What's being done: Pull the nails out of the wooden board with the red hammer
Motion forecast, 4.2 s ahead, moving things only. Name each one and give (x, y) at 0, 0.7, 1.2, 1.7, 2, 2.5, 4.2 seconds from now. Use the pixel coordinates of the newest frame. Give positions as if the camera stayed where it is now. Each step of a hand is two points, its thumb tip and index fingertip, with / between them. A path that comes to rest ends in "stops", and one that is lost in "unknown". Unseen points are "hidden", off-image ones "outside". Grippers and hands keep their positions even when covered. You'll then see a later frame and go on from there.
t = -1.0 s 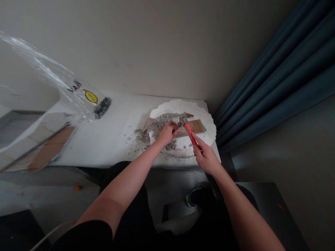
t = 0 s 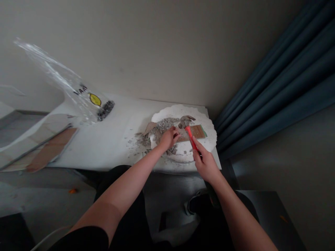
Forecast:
red claw hammer: (192, 137) (190, 141) (191, 139) (194, 138) (193, 137) (190, 141) (191, 145)
left hand: (180, 135)/(179, 137) (180, 135)/(179, 137) (180, 135)/(179, 137) (180, 136)/(179, 138) (180, 136)/(179, 138) (179, 137)/(179, 134) (148, 155)/(143, 156)

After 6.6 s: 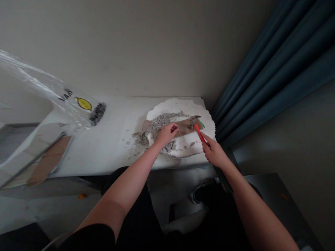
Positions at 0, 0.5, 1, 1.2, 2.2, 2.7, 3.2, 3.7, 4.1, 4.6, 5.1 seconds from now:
red claw hammer: hidden (191, 134) (190, 133) (189, 137) (190, 138) (200, 139) (199, 140) (199, 139) stops
small metal nail: hidden (177, 128) (177, 129) (176, 128) (163, 120) (137, 129) hidden hidden hidden hidden hidden
left hand: (178, 130)/(178, 130) (178, 131)/(177, 123) (179, 132)/(177, 124) (178, 132)/(176, 123) (164, 125)/(162, 115) (139, 130)/(139, 130) (144, 154)/(146, 155) (138, 144)/(139, 143) (171, 133)/(172, 133) (178, 129)/(178, 130) (177, 130)/(177, 131)

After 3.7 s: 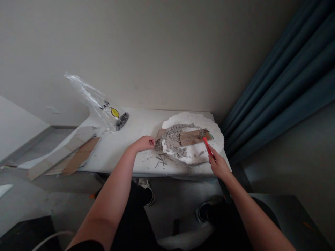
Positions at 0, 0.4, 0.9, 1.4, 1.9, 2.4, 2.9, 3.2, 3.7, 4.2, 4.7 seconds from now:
red claw hammer: (209, 149) (209, 147) (209, 146) (209, 147) (207, 142) (205, 143) (202, 144) (201, 145) (201, 144) (201, 146) (210, 144)
small metal nail: hidden hidden hidden hidden hidden hidden (188, 139) (188, 139) (188, 137) (181, 129) (154, 131)
left hand: (153, 148)/(155, 147) (183, 141)/(184, 141) (190, 138)/(189, 139) (189, 139)/(189, 140) (189, 140)/(188, 141) (189, 140)/(188, 141) (189, 141)/(188, 141) (189, 141)/(188, 142) (190, 141)/(189, 142) (181, 134)/(183, 130) (157, 135)/(157, 133)
right hand: (209, 156)/(208, 145) (210, 156)/(208, 145) (211, 155)/(208, 144) (211, 155)/(208, 144) (209, 153)/(206, 141) (207, 153)/(204, 141) (206, 153)/(202, 141) (205, 154)/(202, 142) (204, 154)/(201, 142) (203, 156)/(200, 143) (211, 152)/(209, 141)

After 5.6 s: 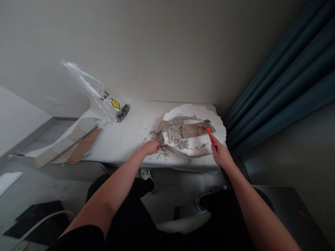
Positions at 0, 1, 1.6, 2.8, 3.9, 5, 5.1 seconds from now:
red claw hammer: (212, 139) (210, 138) (212, 138) (213, 138) (205, 136) stops
left hand: (157, 150)/(159, 149) (167, 131)/(168, 130) (191, 130)/(192, 130) (193, 131)/(194, 131) (193, 133)/(193, 126) stops
right hand: (212, 145)/(211, 135) (211, 146)/(210, 135) (213, 146)/(211, 135) (214, 145)/(212, 134) (208, 145)/(205, 133) stops

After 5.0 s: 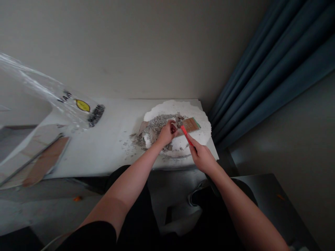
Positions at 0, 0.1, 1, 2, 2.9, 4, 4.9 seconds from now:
red claw hammer: (188, 137) (187, 138) (186, 140) (196, 122) (191, 123) stops
left hand: (177, 133)/(176, 124) (177, 133)/(176, 124) (170, 130)/(173, 120) (177, 138)/(173, 125) (175, 142)/(174, 134) (168, 135)/(169, 131) (165, 127)/(171, 126)
right hand: (191, 147)/(187, 134) (190, 148)/(187, 135) (190, 149)/(185, 136) (196, 132)/(196, 120) (193, 129)/(193, 122) (179, 134)/(177, 133) (179, 134)/(178, 135)

